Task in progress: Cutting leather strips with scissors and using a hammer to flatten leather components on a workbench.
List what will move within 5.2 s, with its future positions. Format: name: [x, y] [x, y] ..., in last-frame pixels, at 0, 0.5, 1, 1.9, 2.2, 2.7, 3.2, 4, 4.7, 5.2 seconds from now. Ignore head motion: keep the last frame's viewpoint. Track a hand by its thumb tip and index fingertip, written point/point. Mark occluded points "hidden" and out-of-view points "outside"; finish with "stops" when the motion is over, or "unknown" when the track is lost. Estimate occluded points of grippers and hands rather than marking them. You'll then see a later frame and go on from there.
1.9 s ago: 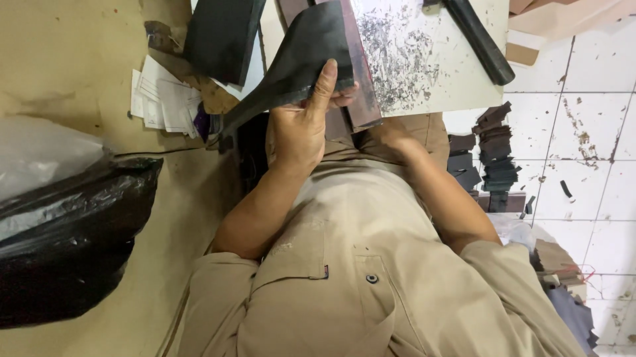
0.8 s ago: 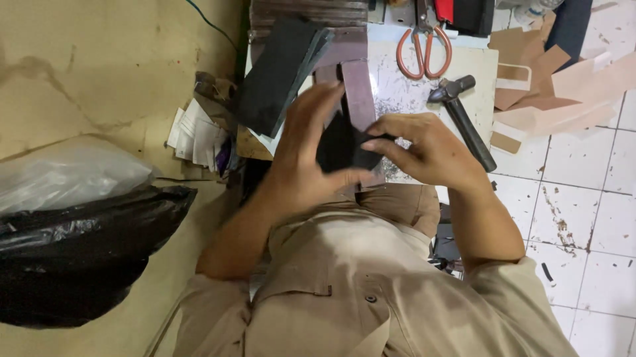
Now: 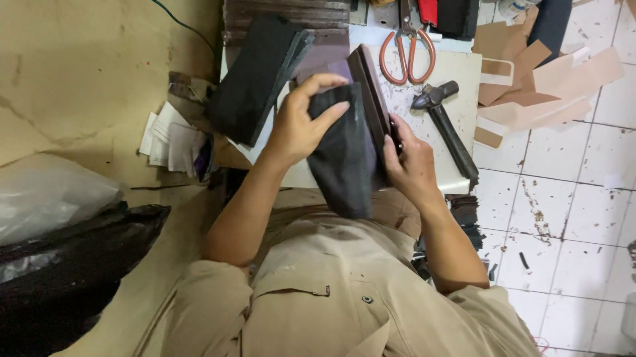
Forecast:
black lining piece: [343, 149] [347, 130] [348, 133] [350, 136] [348, 127] [346, 125] [348, 131] [341, 126] [333, 121] [324, 107]
brown hinged folding board: [370, 114] [372, 112] [369, 111] [370, 111] [369, 111] [367, 114] [372, 120] [363, 113] [349, 113] [340, 104]
left hand: [346, 105]/[346, 81] [351, 79]/[351, 57] [356, 84]/[352, 75] [368, 130]/[355, 83] [369, 149]/[352, 81] [365, 151]/[352, 87] [369, 164]/[352, 106] [367, 171]/[354, 111] [360, 163]/[351, 102] [404, 118]/[391, 79]
right hand: [388, 141]/[390, 114] [381, 144]/[399, 111] [374, 148]/[397, 108] [376, 149]/[395, 108] [373, 140]/[392, 102] [369, 127]/[389, 83] [377, 170]/[396, 135] [413, 110]/[370, 87] [358, 122]/[355, 87] [336, 138]/[339, 96]

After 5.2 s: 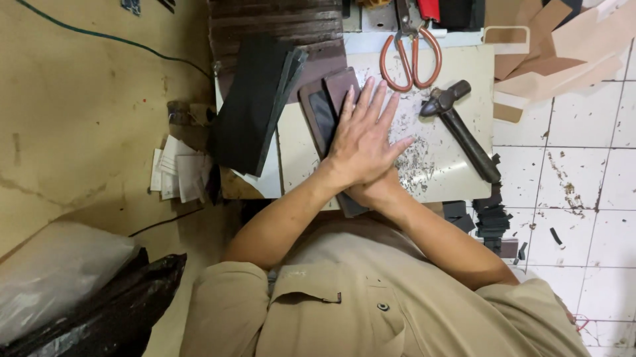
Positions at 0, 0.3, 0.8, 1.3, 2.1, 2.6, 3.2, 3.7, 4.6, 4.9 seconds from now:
black lining piece: [329, 134] [328, 127] [344, 157] [356, 149] [511, 139] [461, 110] [439, 103] [438, 100] [439, 103] [441, 109]
brown hinged folding board: [346, 124] [343, 119] [357, 147] [381, 138] [358, 131] stops
hammer: [460, 132] [460, 132] [460, 132] [460, 132] [457, 122] [533, 101] [522, 81] [506, 72] [487, 102] [479, 113]
left hand: [416, 140]/[398, 97] [414, 136]/[401, 85] [331, 120]/[321, 88] [355, 98]/[349, 73] [470, 155]/[488, 174] [449, 176]/[456, 150] [452, 140]/[468, 109] [454, 143]/[457, 122] [453, 162]/[451, 131] [446, 181]/[441, 154]
right hand: [345, 161]/[344, 118] [338, 173]/[342, 126] [355, 167]/[374, 113] [399, 158]/[401, 129] [459, 127]/[467, 109] [542, 111]/[537, 100] [533, 87]/[527, 74] [519, 78]/[510, 85] [501, 110]/[491, 105] [494, 124]/[488, 119]

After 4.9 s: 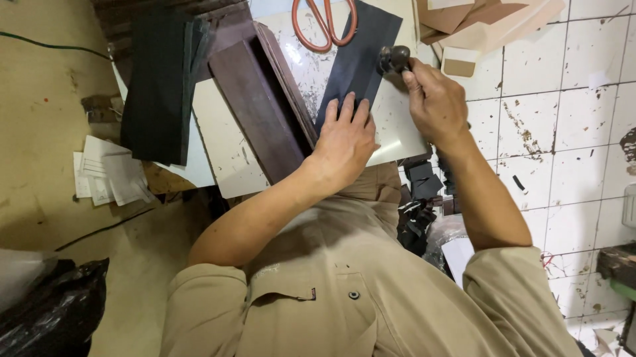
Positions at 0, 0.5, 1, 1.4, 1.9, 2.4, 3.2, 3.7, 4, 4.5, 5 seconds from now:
black lining piece: [360, 67] [360, 71] [361, 76] [362, 80] [360, 85] [363, 79] [364, 74] stops
hammer: [402, 67] [395, 89] [384, 108] [387, 129] [376, 156] [389, 132] [410, 60] [421, 12] [418, 17] [395, 84] [372, 147]
left hand: [376, 143]/[369, 117] [362, 147]/[354, 114] [337, 134]/[350, 108] [345, 126]/[350, 92] [346, 126]/[350, 93] [346, 128]/[350, 93] [345, 127]/[351, 94] [346, 127]/[351, 93] [345, 127]/[350, 94] [349, 75]/[332, 57] [352, 74]/[335, 59]
right hand: [409, 76]/[406, 72] [402, 99]/[399, 87] [392, 118]/[387, 101] [392, 135]/[384, 121] [382, 160]/[376, 144] [392, 139]/[384, 125] [418, 66]/[416, 63] [427, 13]/[424, 24] [422, 21]/[423, 25] [401, 93]/[400, 77] [378, 154]/[370, 138]

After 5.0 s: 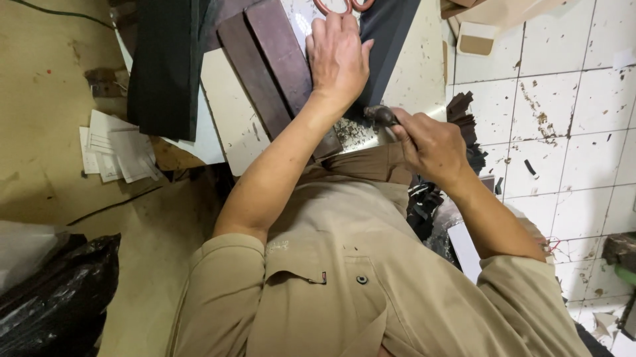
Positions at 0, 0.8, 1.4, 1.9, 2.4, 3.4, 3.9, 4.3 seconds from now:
black lining piece: [380, 45] [380, 49] [381, 49] [379, 51] [363, 54] outside stops
hammer: [390, 120] [409, 85] [427, 24] outside [417, 41] [422, 63] stops
left hand: [370, 41]/[352, 24] [369, 44]/[353, 35] [371, 45]/[355, 37] [370, 47]/[354, 48] [347, 47]/[334, 29] [332, 70]/[324, 38] [327, 76]/[325, 52] [260, 39]/[257, 18]
right hand: [396, 127]/[388, 110] [414, 95]/[409, 76] [435, 29]/[435, 37] outside [407, 51]/[417, 27] outside outside [302, 115]/[309, 70]

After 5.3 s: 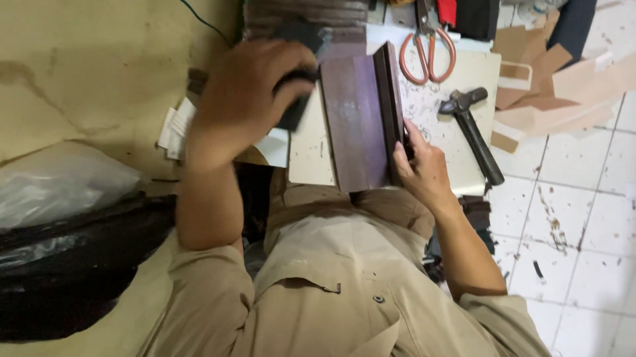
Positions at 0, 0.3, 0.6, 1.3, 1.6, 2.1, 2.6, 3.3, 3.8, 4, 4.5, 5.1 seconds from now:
black lining piece: [298, 71] [346, 133] [358, 126] [361, 127] [361, 127] [359, 124] [358, 125] [358, 124] [354, 122] [355, 124] [354, 123] [349, 122]
brown hinged folding board: [368, 121] [390, 116] [386, 114] [386, 112] [384, 112] [384, 110] [379, 118] [383, 114] [376, 112] [377, 109] [374, 107] [366, 109]
left hand: [314, 83]/[310, 71] [373, 83]/[390, 70] [375, 70]/[378, 51] [371, 75]/[366, 70] [370, 73]/[365, 72] [377, 147]/[370, 74] [375, 150]/[367, 82] [378, 162]/[367, 106] [376, 166]/[367, 107] [377, 165]/[367, 109] [377, 165]/[367, 111] [368, 154]/[367, 86]
right hand: [399, 147]/[404, 119] [400, 146]/[406, 114] [393, 145]/[413, 114] [382, 147]/[412, 114] [386, 146]/[410, 114] [384, 140]/[408, 104] [378, 100]/[402, 64] [389, 164]/[409, 131] [382, 112]/[399, 75] [406, 102]/[394, 90] [425, 103]/[384, 81] [365, 113]/[372, 82]

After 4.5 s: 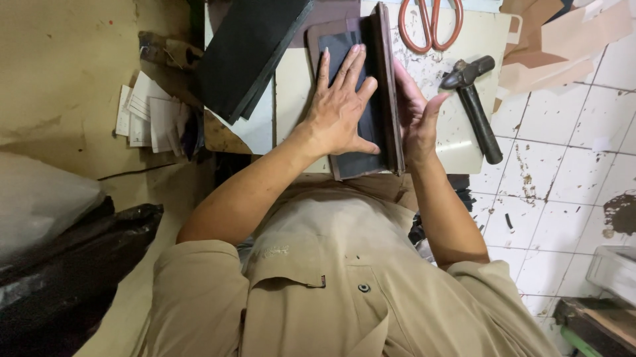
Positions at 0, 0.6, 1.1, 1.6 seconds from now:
black lining piece: [351, 105] [346, 104] [334, 83] [342, 135]
brown hinged folding board: [382, 95] [369, 93] [351, 80] [350, 96]
left hand: [378, 153]/[366, 91] [368, 142]/[367, 62] [426, 100]/[421, 44] [352, 67]/[357, 24]
right hand: [445, 95]/[391, 60] [370, 101]/[375, 60] [334, 123]/[351, 75] [325, 130]/[351, 69]

